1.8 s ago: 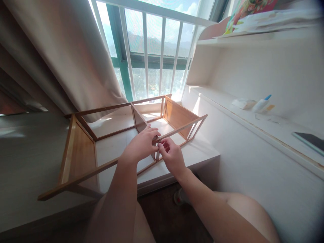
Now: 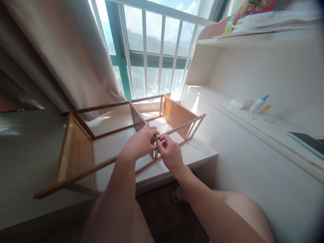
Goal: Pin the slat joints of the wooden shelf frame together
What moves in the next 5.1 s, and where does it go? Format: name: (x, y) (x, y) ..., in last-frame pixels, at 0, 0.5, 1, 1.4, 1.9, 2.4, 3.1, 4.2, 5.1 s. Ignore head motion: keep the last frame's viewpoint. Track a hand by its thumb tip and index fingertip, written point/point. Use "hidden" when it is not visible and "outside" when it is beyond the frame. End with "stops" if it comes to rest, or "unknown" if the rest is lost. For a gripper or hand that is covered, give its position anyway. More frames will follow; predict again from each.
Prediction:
small metal screwdriver: hidden hidden hidden hidden hidden hidden hidden (195, 154) (178, 146)
right hand: (158, 141)/(158, 144) (160, 140)/(158, 146) (158, 141)/(158, 144) (158, 140)/(158, 146) (210, 130)/(202, 143) (269, 118)/(265, 116) (257, 115)/(254, 117) (202, 158)/(202, 158) (180, 145)/(182, 144)

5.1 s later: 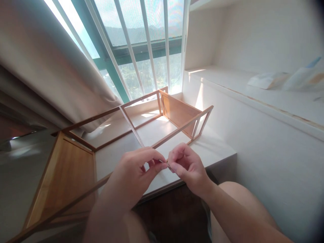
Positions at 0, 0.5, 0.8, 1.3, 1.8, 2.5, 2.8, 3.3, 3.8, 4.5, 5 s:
small metal screwdriver: (169, 165) (164, 162) (160, 165) (156, 166) (153, 165) stops
left hand: (165, 164)/(165, 166) (160, 163)/(158, 152) (155, 164)/(154, 147) (151, 162)/(153, 148) (150, 162)/(153, 149) (152, 161)/(153, 149) (150, 160)/(153, 149) stops
right hand: (172, 165)/(175, 161) (167, 166)/(170, 179) (161, 168)/(168, 178) (155, 168)/(163, 178) (154, 168)/(160, 177) (154, 164)/(158, 182) (155, 162)/(154, 181) (153, 167)/(158, 177) (153, 166)/(158, 173) (152, 165)/(157, 173) (154, 162)/(157, 182)

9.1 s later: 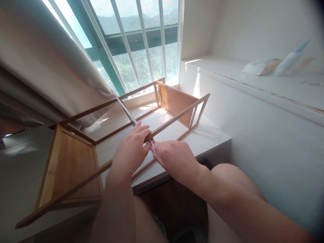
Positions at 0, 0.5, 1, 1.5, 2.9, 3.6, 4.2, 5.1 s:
right hand: (155, 147)/(159, 153) (154, 146)/(160, 161) (155, 146)/(160, 159) (153, 146)/(160, 162) (156, 149)/(163, 154) (155, 145)/(161, 159) (154, 145)/(160, 160) (154, 147)/(162, 160)

